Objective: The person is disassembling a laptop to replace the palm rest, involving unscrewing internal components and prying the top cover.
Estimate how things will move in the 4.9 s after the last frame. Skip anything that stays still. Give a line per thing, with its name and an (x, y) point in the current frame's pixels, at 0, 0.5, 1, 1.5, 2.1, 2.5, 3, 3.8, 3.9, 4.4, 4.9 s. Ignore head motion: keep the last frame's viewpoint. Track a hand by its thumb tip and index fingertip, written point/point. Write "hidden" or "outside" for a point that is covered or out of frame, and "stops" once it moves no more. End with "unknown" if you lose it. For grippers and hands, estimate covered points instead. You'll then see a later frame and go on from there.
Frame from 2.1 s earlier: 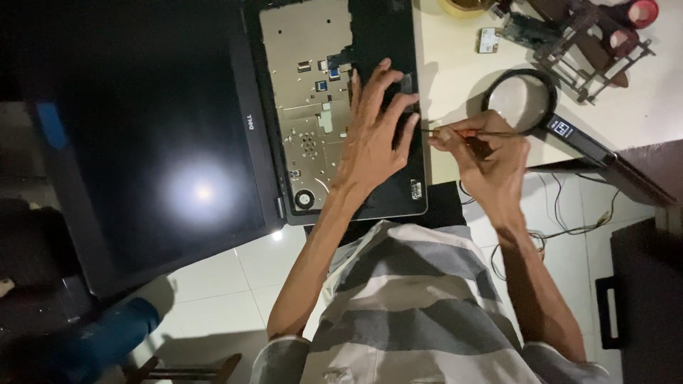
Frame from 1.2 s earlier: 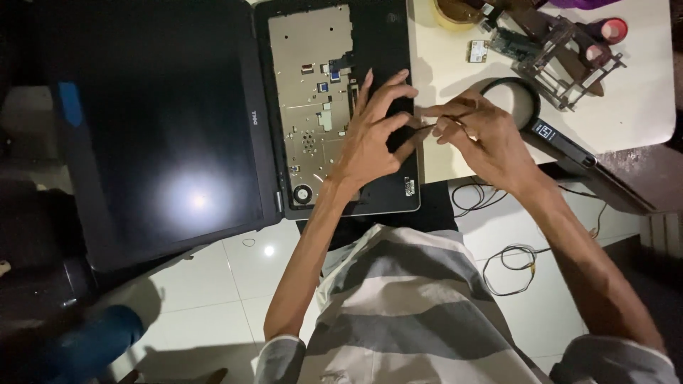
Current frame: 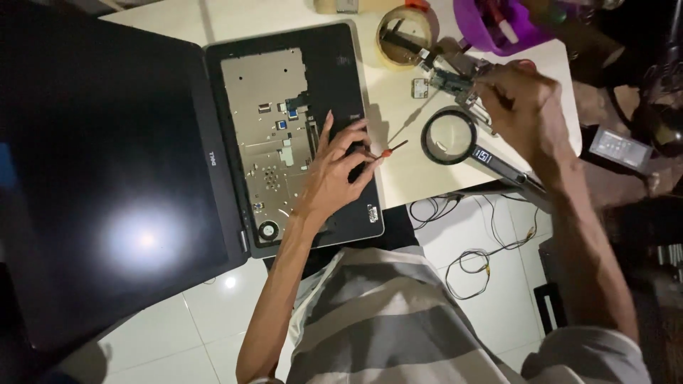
small screwdriver with orange collar: (387, 153) (388, 153) (389, 150) (392, 151) (389, 153) (391, 152) (390, 155) (388, 156) (389, 158) (395, 160) (364, 153)
left hand: (379, 161)/(371, 162) (379, 161)/(371, 163) (376, 162)/(371, 159) (375, 162)/(371, 159) (376, 163)/(370, 166) (374, 162)/(370, 163) (380, 161)/(374, 161) (346, 134)/(320, 110) (349, 135)/(319, 110) (364, 137)/(325, 105) (366, 145)/(327, 106)
right hand: (483, 84)/(478, 84) (436, 104)/(437, 89) (402, 61)/(412, 50) (433, 101)/(425, 82) (429, 148)/(410, 134) (409, 158)/(391, 143) (399, 162)/(403, 161) (405, 158)/(393, 151) (413, 158)/(393, 152) (419, 158)/(402, 160) (391, 153)/(387, 157)

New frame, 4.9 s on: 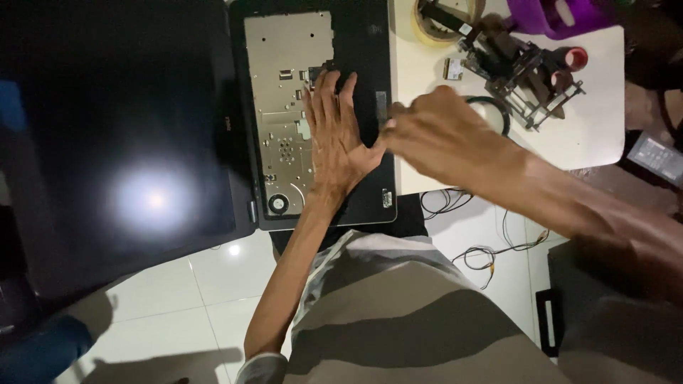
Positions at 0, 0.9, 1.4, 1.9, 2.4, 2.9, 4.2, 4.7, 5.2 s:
small screwdriver with orange collar: (388, 130) (417, 151) (417, 148) (419, 146) (417, 141) (411, 133) (414, 162) (414, 161) (418, 165)
left hand: (392, 122)/(355, 74) (391, 115)/(357, 74) (367, 125)/(392, 120) (376, 127)/(397, 130) (382, 117)/(400, 127) (380, 119)/(391, 126) (408, 118)/(404, 131) (412, 119)/(404, 129) (416, 118)/(405, 128)
right hand: (418, 132)/(413, 137) (428, 166)/(422, 149) (431, 162)/(421, 149) (432, 154)/(421, 142) (456, 142)/(423, 136) (456, 133)/(408, 130) (439, 160)/(424, 163) (441, 164)/(434, 171) (446, 171)/(422, 166)

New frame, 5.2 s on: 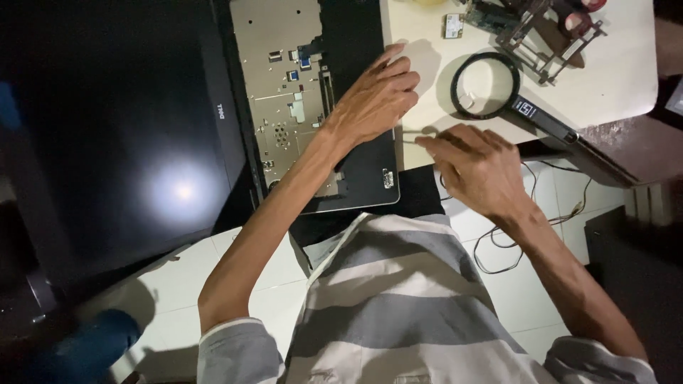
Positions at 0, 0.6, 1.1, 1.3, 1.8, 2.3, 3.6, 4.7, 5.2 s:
small screwdriver with orange collar: (416, 142) (413, 159) (411, 157) (411, 157) (414, 145) (411, 148) (415, 156) stops
left hand: (413, 92)/(403, 105) (414, 93)/(404, 106) (393, 140)/(407, 142) (379, 208)/(388, 167) (391, 207)/(397, 146) (390, 204)/(407, 143) (388, 197)/(406, 141) (387, 195)/(406, 140) (391, 199)/(399, 141)
right hand: (446, 145)/(420, 142) (442, 157)/(419, 156) (438, 155)/(418, 159) (431, 162)/(420, 163) (434, 144)/(426, 151) (433, 156)/(419, 156) (437, 159)/(428, 163) (434, 168)/(420, 169) (440, 162)/(428, 168)

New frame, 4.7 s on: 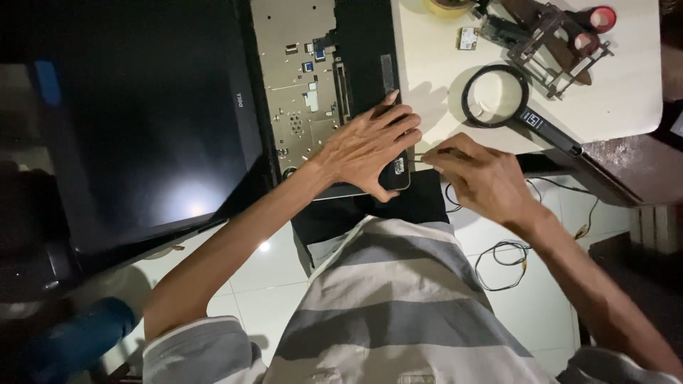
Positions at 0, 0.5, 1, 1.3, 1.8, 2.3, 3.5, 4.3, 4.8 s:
small screwdriver with orange collar: (423, 160) (424, 160) (422, 160) (420, 159) (424, 166) (423, 167) (414, 177) (416, 117) (411, 113)
open black Dell laptop: (239, 100) (240, 101) (240, 102) (241, 102) (249, 99) (259, 99) (254, 97) (250, 97) (248, 97)
left hand: (395, 193)/(416, 140) (398, 197)/(410, 141) (401, 198)/(415, 142) (400, 196)/(416, 142) (399, 191)/(412, 144) (415, 142)/(399, 89) (397, 152)/(346, 111) (393, 156)/(349, 115) (395, 157)/(348, 115)
right hand: (442, 170)/(428, 169) (448, 162)/(436, 168) (443, 158)/(428, 160) (450, 168)/(436, 164) (437, 184)/(423, 173) (436, 184)/(426, 176) (429, 193)/(419, 186) (436, 131)/(425, 128) (431, 130)/(423, 130)

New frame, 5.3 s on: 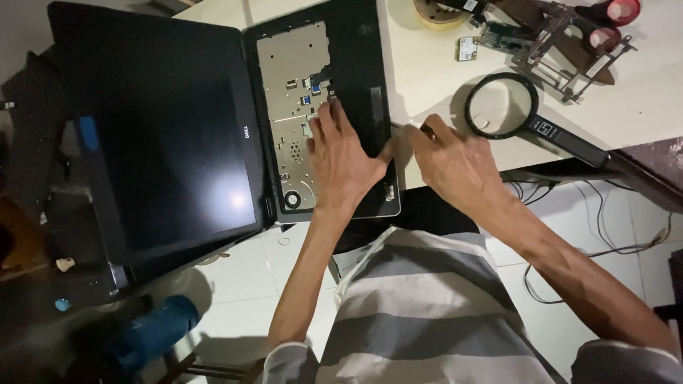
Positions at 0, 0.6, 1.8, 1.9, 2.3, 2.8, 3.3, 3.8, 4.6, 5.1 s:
small screwdriver with orange collar: (404, 127) (405, 129) (401, 110) (400, 109) (397, 105) (401, 109) (395, 95) (394, 87) (393, 92) (394, 77)
left hand: (392, 151)/(334, 101) (389, 144)/(343, 95) (388, 142)/(348, 98) (388, 143)/(348, 97) (389, 143)/(345, 97) (391, 128)/(335, 84) (399, 125)/(340, 84) (400, 124)/(342, 85) (392, 103)/(335, 61) (396, 108)/(338, 61)
right hand: (424, 146)/(417, 143) (422, 137)/(419, 137) (422, 124)/(415, 124) (420, 126)/(412, 124) (424, 116)/(420, 123) (420, 124)/(412, 118) (413, 118)/(401, 105) (419, 100)/(419, 105) (413, 114)/(400, 98) (415, 96)/(406, 91)

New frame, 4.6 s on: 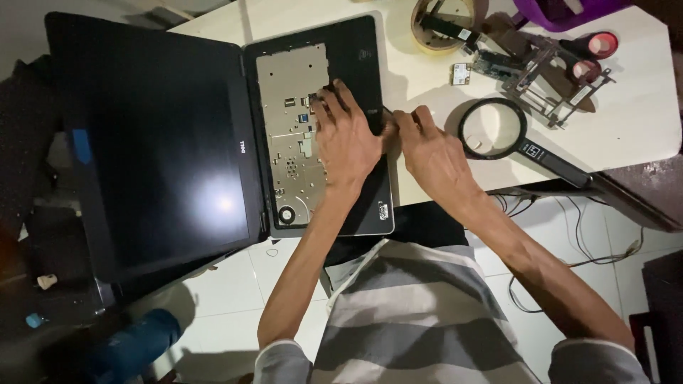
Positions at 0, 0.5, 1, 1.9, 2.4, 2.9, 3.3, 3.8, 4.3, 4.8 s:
small screwdriver with orange collar: (392, 113) (392, 99) (389, 94) (387, 95) (384, 88) (381, 81) (382, 80) (384, 79) (385, 78) (387, 59)
left hand: (389, 123)/(336, 82) (393, 128)/(338, 81) (392, 129)/(338, 84) (373, 126)/(338, 85) (388, 121)/(336, 85) (386, 118)/(330, 81) (387, 121)/(330, 83) (390, 80)/(323, 48) (390, 88)/(337, 47) (377, 95)/(341, 55)
right hand: (410, 135)/(398, 119) (412, 118)/(404, 113) (415, 110)/(411, 110) (409, 128)/(391, 97) (411, 106)/(402, 102) (399, 109)/(386, 87) (407, 109)/(383, 78) (403, 74)/(390, 90) (417, 97)/(393, 78) (413, 85)/(393, 73)

